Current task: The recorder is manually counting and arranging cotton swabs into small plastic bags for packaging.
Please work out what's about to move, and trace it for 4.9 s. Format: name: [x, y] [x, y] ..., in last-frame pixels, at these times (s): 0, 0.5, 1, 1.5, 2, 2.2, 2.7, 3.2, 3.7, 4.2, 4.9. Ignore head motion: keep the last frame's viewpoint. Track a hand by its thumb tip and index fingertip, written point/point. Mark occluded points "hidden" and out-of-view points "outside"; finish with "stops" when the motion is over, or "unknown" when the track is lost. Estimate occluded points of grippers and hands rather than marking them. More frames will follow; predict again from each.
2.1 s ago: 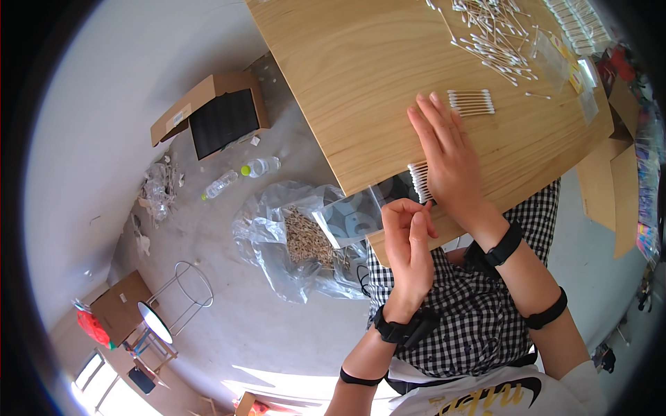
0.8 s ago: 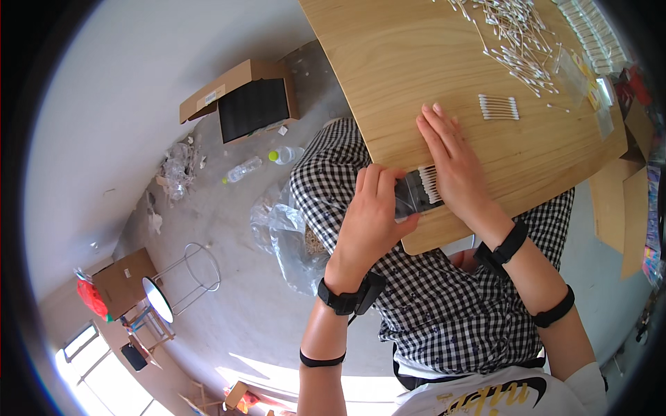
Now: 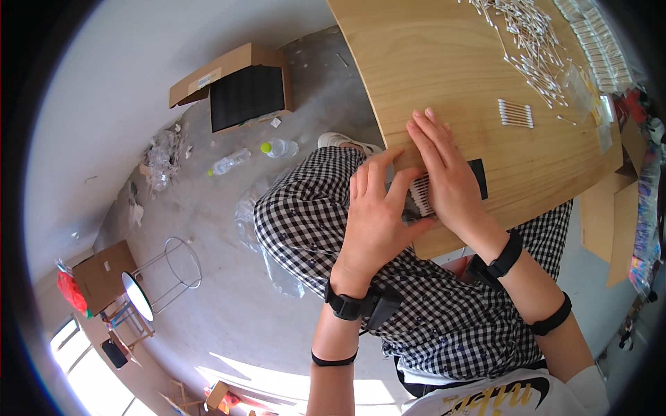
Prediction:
small clear plastic bag: [408, 200] [387, 200] [393, 199] [395, 200] [379, 209] [384, 209] [390, 207] [393, 207] [391, 209] [390, 204] [399, 199]
single cotton swab: hidden hidden [422, 177] [467, 166] hidden hidden hidden hidden hidden hidden hidden
single cotton swab: [517, 125] [517, 125] [517, 125] [517, 125] [517, 125] [525, 126] [457, 162] [433, 171] [416, 179] hidden hidden
left hand: [421, 217]/[416, 173] [409, 199]/[387, 170] [414, 186]/[393, 182] [415, 185]/[391, 181] [393, 182]/[373, 187] [396, 185]/[382, 187] [401, 183]/[390, 184] [405, 183]/[392, 183] [406, 184]/[392, 181] [370, 180]/[390, 201] [396, 172]/[386, 194]
right hand: [425, 162]/[411, 124] [473, 153]/[466, 118] [452, 175]/[450, 164] [492, 165]/[493, 156] [561, 178]/[563, 170] [534, 135]/[536, 132] [485, 162]/[484, 161] [474, 172]/[462, 166] [445, 178]/[437, 173] [485, 168]/[455, 142] [477, 183]/[452, 147]

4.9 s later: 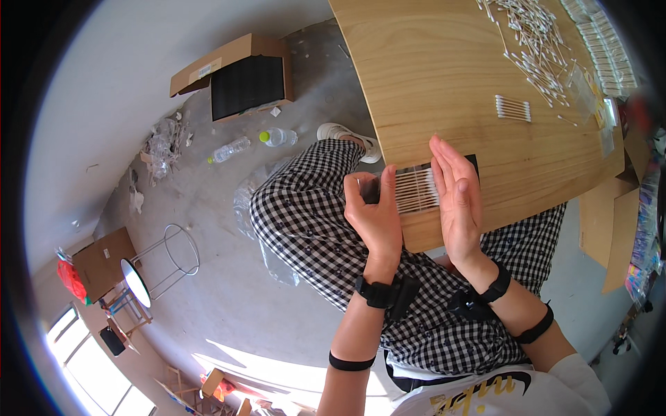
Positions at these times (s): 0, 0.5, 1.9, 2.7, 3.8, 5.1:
small clear plastic bag: [389, 192] [386, 190] [387, 193] [374, 194] [369, 195] [378, 195]
yellow paper label: hidden hidden hidden hidden [597, 118] [472, 110]
left hand: [388, 165]/[378, 187] [412, 192]/[380, 177] [370, 169]/[376, 197] [340, 173]/[347, 173] [320, 172]/[338, 171] [357, 162]/[353, 160]
right hand: [468, 180]/[445, 142] [462, 168]/[435, 141] [457, 183]/[436, 141] [563, 128]/[568, 110] [597, 130]/[600, 130] [475, 113]/[477, 111]

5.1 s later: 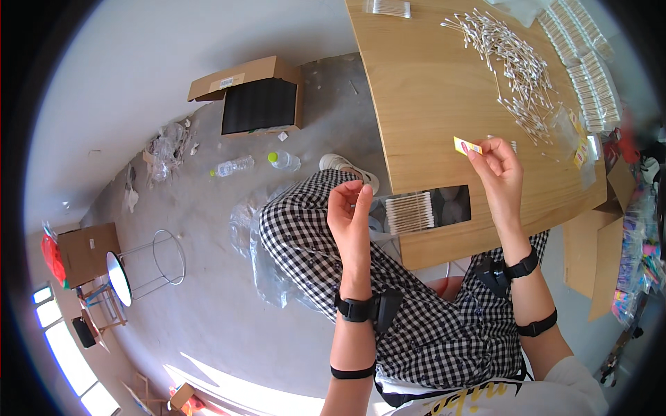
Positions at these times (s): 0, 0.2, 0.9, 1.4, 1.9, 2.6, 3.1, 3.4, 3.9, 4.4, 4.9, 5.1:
small clear plastic bag: [383, 216] [384, 217] [380, 223] [380, 223] [388, 217] [391, 216] [390, 216] [394, 217] [392, 216] [363, 235] stops
row of cotton swabs: [409, 212] [409, 212] [409, 212] [409, 212] [409, 212] [409, 212] [409, 212] [407, 214] [406, 214] [380, 233] stops
yellow paper label: [468, 148] [470, 141] [422, 228] [419, 209] [439, 210] [427, 208] [412, 214] [407, 214] [406, 214] [386, 233] stops
row of cotton swabs: [510, 147] [510, 147] [510, 147] [510, 147] [510, 147] [510, 147] [510, 147] [510, 147] [510, 147] [493, 160] [524, 179] [519, 186]
small bunch of loose cotton swabs: hidden hidden hidden hidden hidden hidden hidden hidden hidden [527, 129] [526, 151] [523, 170]
left hand: [365, 187]/[360, 186] [368, 188]/[365, 183] [421, 232]/[407, 209] [399, 211]/[393, 203] [393, 192]/[375, 205] [396, 195]/[377, 211] [398, 195]/[378, 210] [382, 190]/[378, 208] [377, 190]/[375, 206] [492, 181]/[495, 156] [503, 150]/[511, 145] [494, 179]/[504, 171]
right hand: [471, 151]/[472, 149] [470, 145]/[470, 149] [422, 227]/[423, 218] [429, 204]/[431, 200] [445, 199]/[448, 198] [433, 196]/[437, 192] [423, 207]/[426, 201] [437, 217]/[435, 199] [442, 218]/[433, 200] [495, 171]/[499, 152] [522, 190]/[525, 182] [513, 200]/[515, 189]

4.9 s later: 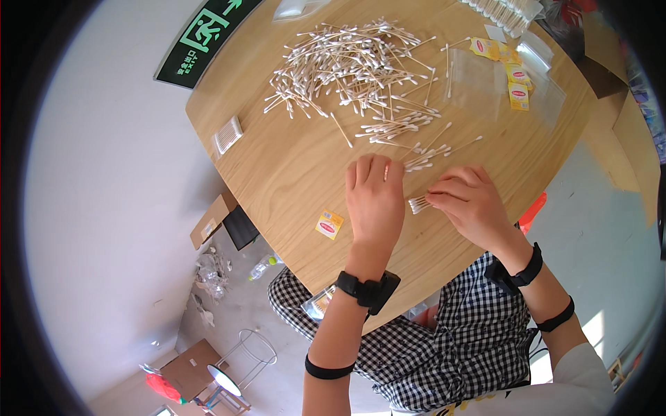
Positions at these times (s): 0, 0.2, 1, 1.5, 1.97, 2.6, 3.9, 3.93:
row of cotton swabs: [425, 202] [418, 218] [417, 226] [417, 227] [424, 244] [422, 245] [429, 251] [429, 252]
small bunch of loose cotton swabs: [421, 159] [424, 189] [421, 213] [418, 215] [423, 227] [425, 232] hidden hidden
left hand: [397, 176]/[400, 167] [399, 217]/[399, 207] [405, 241]/[407, 223] [442, 236]/[394, 206] [456, 258]/[405, 228] [453, 261]/[401, 227] [475, 282]/[428, 241] [474, 283]/[428, 241]
right hand: [440, 204]/[436, 197] [428, 227]/[423, 215] [449, 175]/[444, 172] [446, 205]/[439, 200] [460, 191]/[454, 189] [459, 200]/[453, 200] [464, 198]/[456, 199] [464, 198]/[456, 199]

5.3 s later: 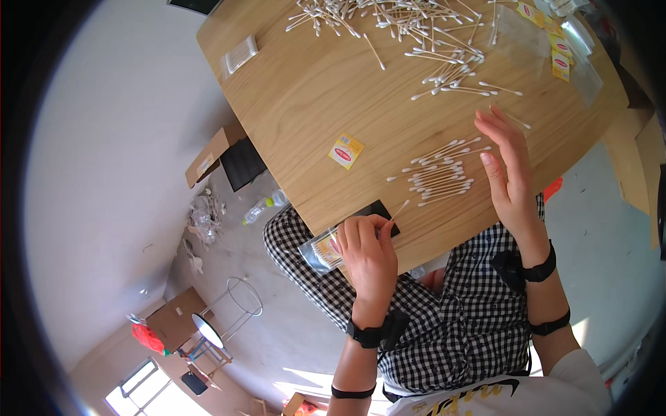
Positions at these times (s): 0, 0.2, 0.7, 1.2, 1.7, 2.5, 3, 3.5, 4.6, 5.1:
row of cotton swabs: [439, 177] [439, 177] [445, 175] [441, 182] [445, 178] [444, 177] [439, 183] [432, 183] stops
single cotton swab: [398, 213] [447, 210] hidden hidden hidden hidden hidden hidden hidden hidden
left hand: [391, 223]/[385, 224] [432, 219]/[430, 214] [481, 200]/[431, 151] [460, 213]/[393, 173] [481, 213]/[423, 166] [478, 208]/[434, 151] [391, 198]/[384, 191] [399, 192]/[393, 187] [382, 202]/[371, 150] [394, 217]/[361, 168]
right hand: [480, 153]/[474, 124] [488, 154]/[486, 121] [499, 147]/[479, 112] [485, 156]/[481, 137] [480, 155]/[477, 150] [579, 196]/[578, 187] [470, 154]/[462, 143] [445, 156]/[447, 153] [447, 166]/[432, 129] [509, 161]/[466, 118]

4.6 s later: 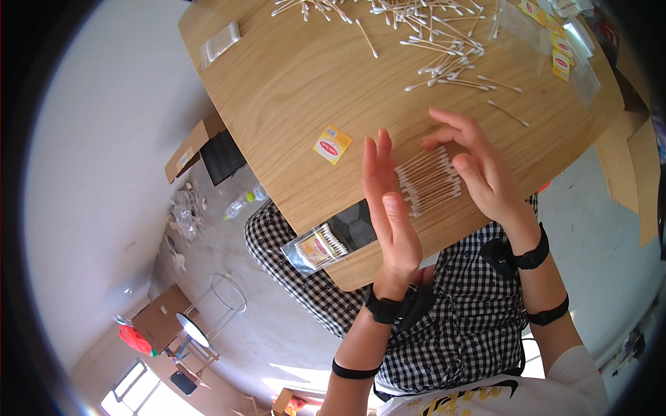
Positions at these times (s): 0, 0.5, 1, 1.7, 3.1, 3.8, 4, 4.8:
left hand: [379, 197]/[364, 139] [392, 214]/[353, 159] [431, 213]/[425, 205] [438, 213]/[432, 205] [480, 209]/[414, 157] unknown
right hand: [448, 159]/[430, 119] [514, 157]/[466, 109] [475, 169]/[478, 151] [484, 193]/[489, 167] [499, 139]/[487, 104] [477, 168]/[476, 185] [476, 167]/[476, 182] [481, 157]/[472, 171]

